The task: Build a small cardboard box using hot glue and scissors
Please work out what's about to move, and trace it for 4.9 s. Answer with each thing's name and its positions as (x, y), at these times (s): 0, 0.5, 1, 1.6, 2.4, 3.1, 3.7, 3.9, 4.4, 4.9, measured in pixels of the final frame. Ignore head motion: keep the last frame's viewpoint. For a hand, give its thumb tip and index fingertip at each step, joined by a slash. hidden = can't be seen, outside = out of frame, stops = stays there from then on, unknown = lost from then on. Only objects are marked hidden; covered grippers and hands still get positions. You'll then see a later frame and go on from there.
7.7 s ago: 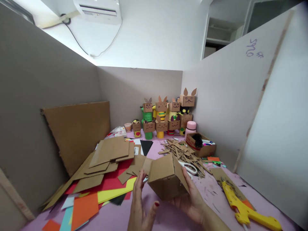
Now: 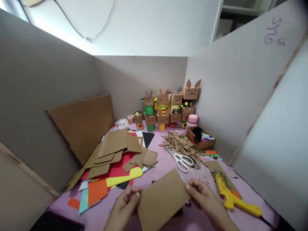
flat rectangular cardboard sheet: (163, 201) (170, 207) (164, 210) (162, 200) (163, 200) (162, 201) stops
right hand: (184, 182)/(188, 193) (173, 169)/(174, 172) (183, 190)/(183, 189) (184, 194)/(182, 192) (185, 198)/(183, 194) (185, 198)/(182, 194) (185, 197)/(182, 193) (186, 197)/(183, 193) (186, 198)/(183, 194) (186, 206)/(188, 189)

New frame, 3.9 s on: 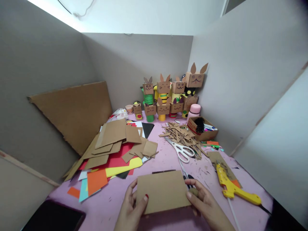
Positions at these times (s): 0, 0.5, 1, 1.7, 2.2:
left hand: (149, 190)/(139, 180) (149, 191)/(140, 181) (151, 200)/(133, 175) (161, 217)/(165, 171) (159, 210)/(166, 173)
right hand: (187, 189)/(183, 184) (187, 189)/(183, 185) (187, 196)/(188, 179) (176, 217)/(167, 169) (181, 219)/(174, 172)

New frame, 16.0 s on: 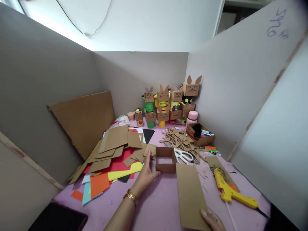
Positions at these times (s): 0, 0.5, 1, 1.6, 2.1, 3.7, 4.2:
open cardboard box frame: (166, 160) (165, 159) (160, 207) stops
flat rectangular cardboard sheet: hidden hidden hidden (170, 208) (170, 207) (166, 201) hidden
left hand: (159, 171)/(150, 150) (163, 167)/(166, 167) (150, 228)/(153, 215) (146, 203)/(145, 195) (144, 200)/(143, 195) unknown

